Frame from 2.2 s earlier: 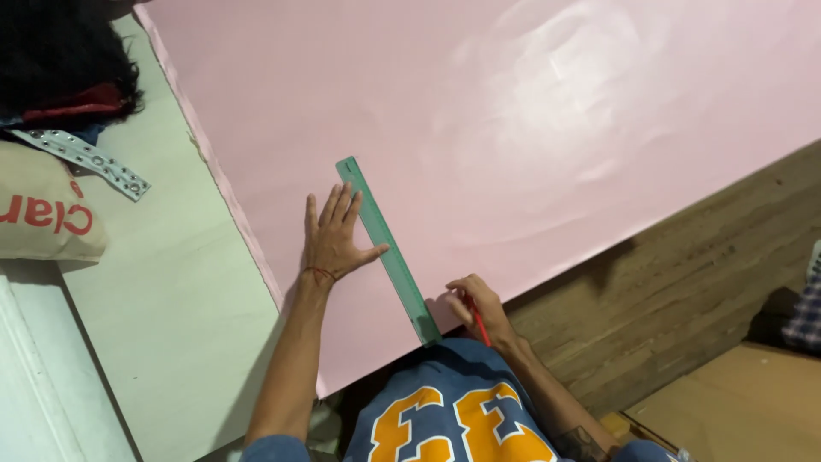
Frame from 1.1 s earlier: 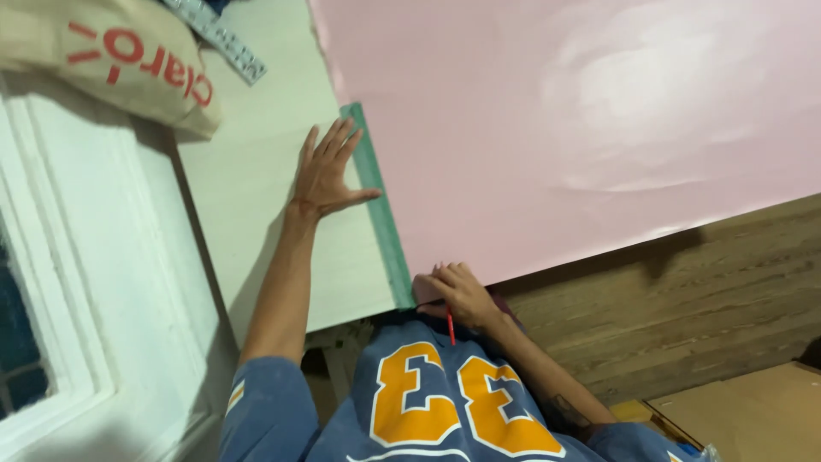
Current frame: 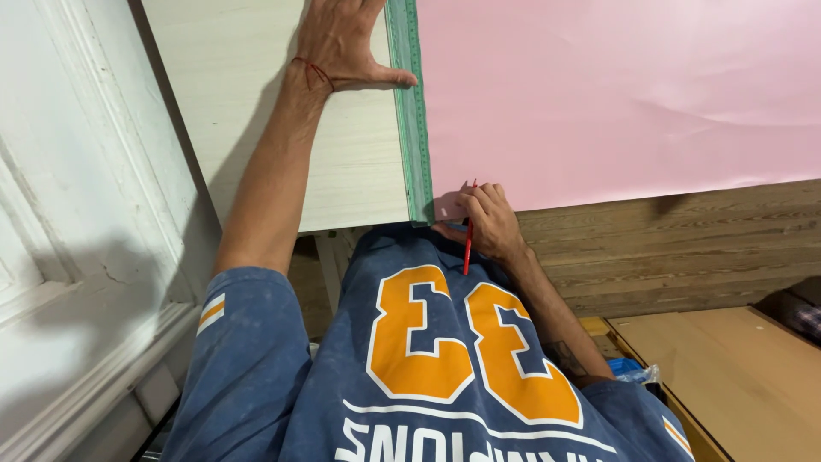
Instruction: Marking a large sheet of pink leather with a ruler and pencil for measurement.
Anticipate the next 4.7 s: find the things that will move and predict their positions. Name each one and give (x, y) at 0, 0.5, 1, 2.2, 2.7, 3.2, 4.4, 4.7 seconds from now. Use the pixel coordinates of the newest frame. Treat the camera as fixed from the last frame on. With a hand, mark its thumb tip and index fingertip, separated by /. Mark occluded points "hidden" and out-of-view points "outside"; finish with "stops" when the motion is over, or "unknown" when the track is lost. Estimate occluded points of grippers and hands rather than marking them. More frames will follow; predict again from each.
green plastic ruler: hidden hidden hidden (410, 15) (408, 18) (406, 10) (445, 152) (496, 78)
red pencil: (470, 231) (487, 229) (706, 193) outside outside outside (616, 326) (622, 349)
right hand: (435, 225)/(455, 201) (452, 221)/(474, 193) (742, 161)/(717, 149) outside outside outside (609, 286)/(620, 286) (623, 312)/(633, 310)

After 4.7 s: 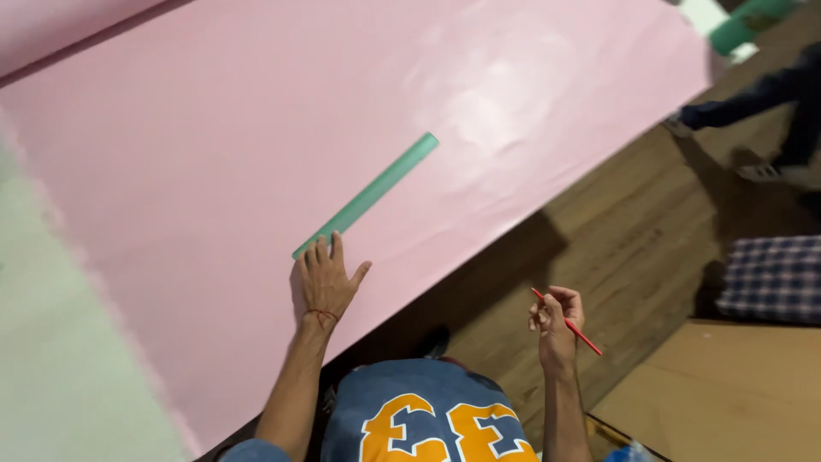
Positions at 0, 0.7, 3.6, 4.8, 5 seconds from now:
green plastic ruler: (366, 198) (367, 170) (471, 143) stops
red pencil: (567, 322) (559, 305) hidden hidden hidden
green thermos bottle: (752, 22) (752, 22) (627, 207) outside outside
left hand: (371, 264)/(336, 237) (390, 232)/(349, 210) outside outside outside
right hand: (547, 294)/(553, 290) (541, 282)/(536, 271) (628, 214)/(686, 181) outside outside

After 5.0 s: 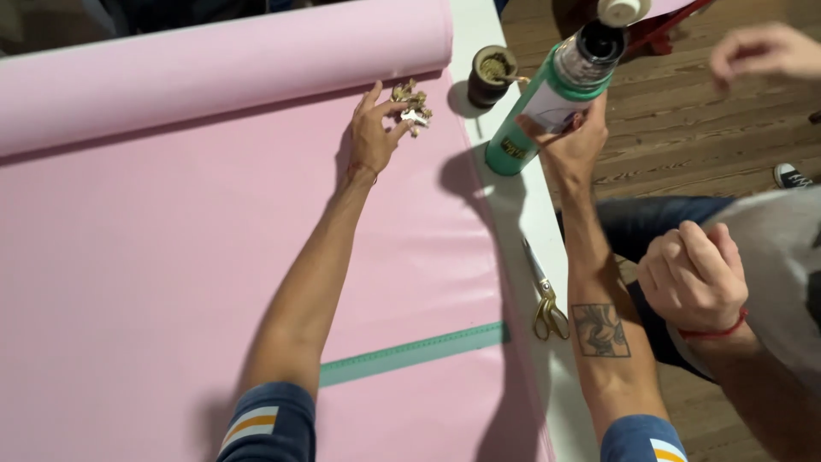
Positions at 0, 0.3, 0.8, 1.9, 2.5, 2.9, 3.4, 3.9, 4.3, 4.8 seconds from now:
green plastic ruler: (395, 358) (395, 358) (390, 291) (379, 264) (377, 251) (377, 244) (378, 243) (375, 245) (378, 245) (382, 241)
red pencil: hidden hidden (528, 308) (484, 282) stops
green thermos bottle: (552, 100) (474, 112) stops
left hand: (410, 124)/(404, 105) (384, 268)/(367, 233) (383, 318)/(366, 291) (397, 322)/(371, 284) (399, 320)/(372, 281) (396, 317)/(370, 277) stops
right hand: (492, 110)/(564, 68) (527, 194)/(545, 171) (518, 289)/(513, 283) (463, 275)/(468, 250) (464, 270)/(469, 245) stops

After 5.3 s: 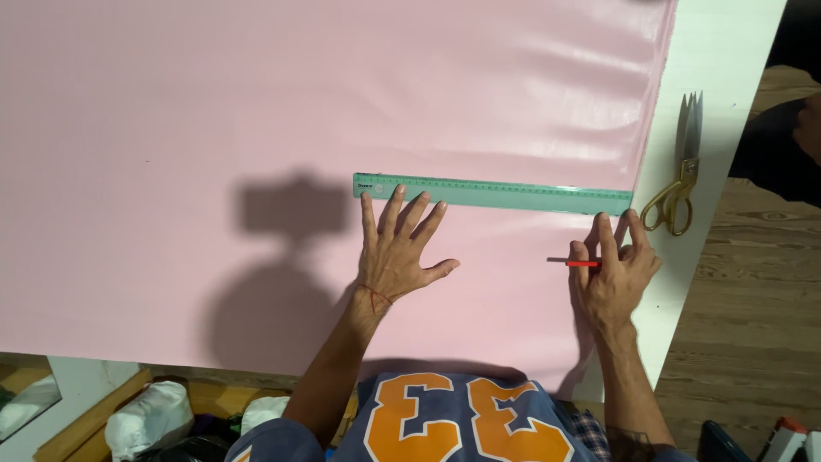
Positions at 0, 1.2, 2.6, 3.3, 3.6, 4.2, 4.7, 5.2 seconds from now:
green plastic ruler: (493, 195) (505, 198) (397, 231) (437, 199) (438, 194) (440, 189) stops
red pencil: (590, 263) (430, 168) (536, 322) (544, 285) (549, 274) (560, 262) stops
left hand: (456, 258)/(444, 204) (468, 261)/(449, 214) (376, 290)/(357, 247) (409, 268)/(391, 205) (410, 261)/(397, 202) (410, 261)/(398, 202) (406, 262)/(395, 206) (403, 259)/(392, 204)
right hand: (574, 238)/(602, 208) (414, 178)/(423, 166) (517, 310)/(511, 288) (540, 253)/(552, 234) (541, 241)/(556, 221) (545, 237)/(566, 211) stops

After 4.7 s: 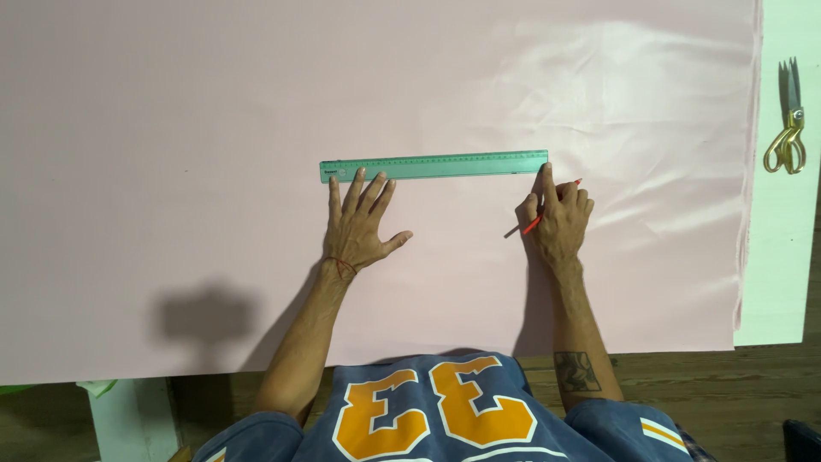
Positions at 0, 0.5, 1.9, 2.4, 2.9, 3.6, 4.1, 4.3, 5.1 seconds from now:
green plastic ruler: (434, 166) (436, 165) (435, 165) (433, 163) (436, 162) (444, 163) (434, 165) (434, 165) (362, 218)
red pencil: (550, 208) (548, 208) (547, 209) (546, 205) (479, 165) (367, 146) (520, 147) (616, 133) (517, 253)
left hand: (412, 233)/(395, 182) (408, 232)/(392, 181) (408, 232)/(394, 181) (407, 230)/(391, 179) (405, 228)/(391, 178) (411, 233)/(385, 202) (408, 231)/(391, 180) (412, 232)/(391, 179) (342, 276)/(323, 236)
right hand: (530, 192)/(544, 164) (526, 193)/(542, 164) (526, 191)/(543, 163) (527, 190)/(542, 160) (475, 152)/(474, 142) (354, 155)/(366, 144) (511, 154)/(522, 146) (598, 137)/(611, 130) (506, 252)/(490, 227)

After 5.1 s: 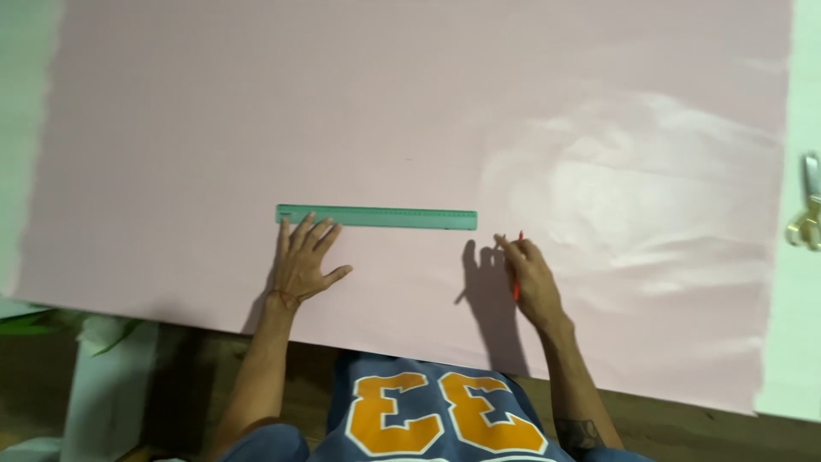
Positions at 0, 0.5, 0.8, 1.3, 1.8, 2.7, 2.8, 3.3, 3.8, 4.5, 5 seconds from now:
green plastic ruler: (377, 217) (430, 193) (453, 184) (451, 191) (450, 189) (453, 188) (453, 187) (454, 186) (453, 189) (447, 190) (424, 225)
red pencil: (518, 267) (535, 247) (557, 237) (551, 246) (552, 246) (552, 246) (553, 244) (556, 250) (434, 166) (531, 180) (689, 292)
left hand: (351, 268)/(340, 227) (400, 248)/(391, 202) (427, 237)/(417, 190) (423, 248)/(414, 199) (421, 246)/(413, 196) (423, 244)/(414, 194) (423, 244)/(415, 194) (424, 244)/(416, 193) (424, 244)/(413, 196) (420, 248)/(410, 197) (399, 277)/(385, 228)
right hand: (508, 265)/(495, 239) (531, 233)/(522, 214) (552, 226)/(547, 199) (545, 234)/(546, 205) (544, 233)/(547, 206) (543, 233)/(549, 205) (544, 232)/(550, 204) (555, 225)/(565, 200) (420, 170)/(428, 166) (522, 185)/(531, 178) (674, 272)/(685, 267)

